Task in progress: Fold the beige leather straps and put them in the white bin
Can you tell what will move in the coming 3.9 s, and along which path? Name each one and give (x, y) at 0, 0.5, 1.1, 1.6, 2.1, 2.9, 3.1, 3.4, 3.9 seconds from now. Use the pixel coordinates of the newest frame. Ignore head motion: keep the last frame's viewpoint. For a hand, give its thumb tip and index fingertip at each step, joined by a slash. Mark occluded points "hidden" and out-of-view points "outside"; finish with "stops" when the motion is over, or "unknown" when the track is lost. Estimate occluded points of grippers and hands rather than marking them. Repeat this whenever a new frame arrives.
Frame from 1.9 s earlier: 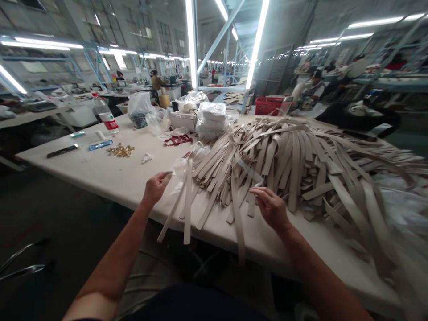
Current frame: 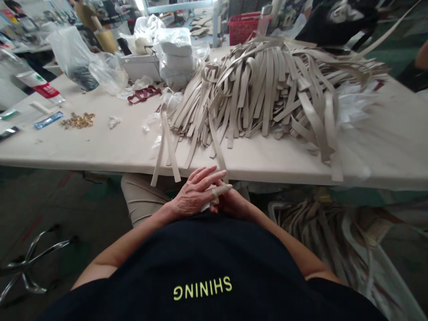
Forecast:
beige leather strap: (215, 138) (215, 138) (215, 138) (215, 138) (216, 148) (278, 145) (308, 143) (217, 190) (211, 189)
translucent white wrapping strip: (213, 196) (220, 188) (218, 188) hidden hidden hidden hidden hidden hidden
left hand: (216, 198)/(230, 189) (212, 190)/(215, 186) (209, 207)/(205, 212) (189, 198)/(191, 202) (194, 189)/(195, 194) (202, 183)/(206, 183) stops
right hand: (211, 180)/(202, 198) (219, 176)/(216, 182) (209, 190)/(207, 196) (217, 145)/(219, 136) (208, 135)/(214, 128) unknown

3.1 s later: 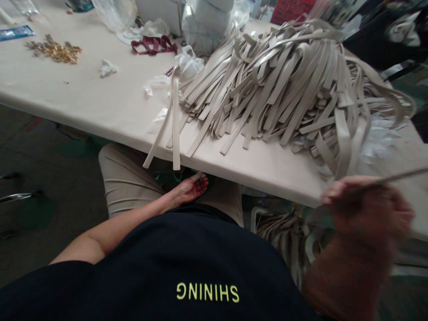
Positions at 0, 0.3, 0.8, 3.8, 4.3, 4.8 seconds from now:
beige leather strap: (374, 185) (223, 194) (213, 189) (237, 197) (225, 192) (230, 196)
right hand: (373, 183)/(343, 182) (221, 193)/(224, 203) (216, 191)/(218, 201) (229, 199)/(226, 183) (227, 194)/(223, 182) (238, 205)/(233, 192)

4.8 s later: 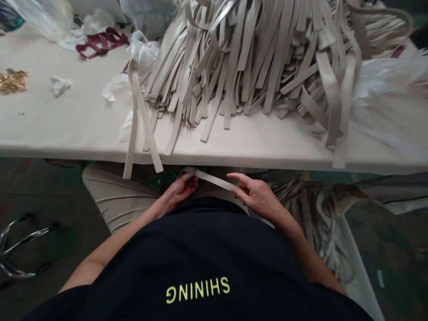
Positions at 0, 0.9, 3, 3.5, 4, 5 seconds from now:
beige leather strap: (219, 183) (220, 185) (246, 188) (242, 198) (231, 181) (266, 183)
left hand: (195, 173)/(192, 173) (205, 177)/(206, 178) (254, 173)/(260, 168) (233, 132)/(240, 141) (234, 138)/(245, 134) (255, 204)/(247, 210)
right hand: (233, 188)/(226, 177) (224, 188)/(215, 187) (256, 193)/(240, 196) (251, 173)/(247, 168) (237, 154)/(237, 151) (308, 175)/(298, 171)

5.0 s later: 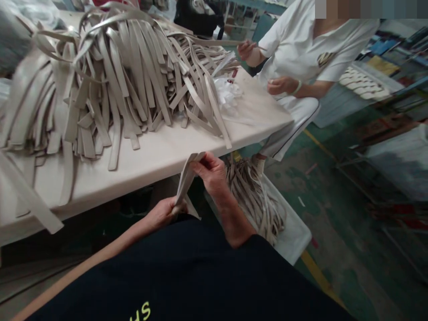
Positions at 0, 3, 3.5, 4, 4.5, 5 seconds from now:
beige leather strap: (185, 181) (256, 210) hidden hidden hidden hidden
beige leather strap: (27, 196) (27, 196) (27, 196) outside outside outside
left hand: (184, 204)/(183, 213) (150, 214)/(152, 212) (141, 219)/(146, 213) outside outside outside

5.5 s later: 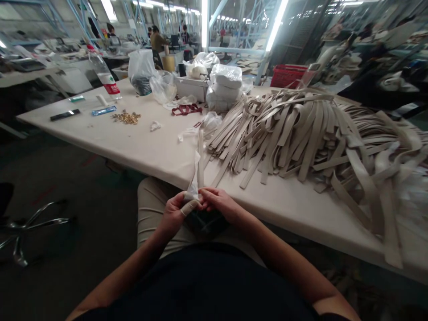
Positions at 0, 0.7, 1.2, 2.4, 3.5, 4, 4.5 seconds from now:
beige leather strap: (201, 156) (201, 156) (201, 156) (255, 116) hidden hidden hidden
translucent white wrapping strip: (193, 185) (205, 192) (208, 189) (111, 196) (204, 164) (234, 153) (224, 149)
left hand: (200, 203)/(198, 207) (199, 201)/(207, 204) (212, 200)/(211, 196) (123, 180)/(124, 182) unknown
right hand: (199, 188)/(196, 196) (198, 174)/(193, 180) (203, 169)/(196, 174) (280, 110)/(275, 105) unknown

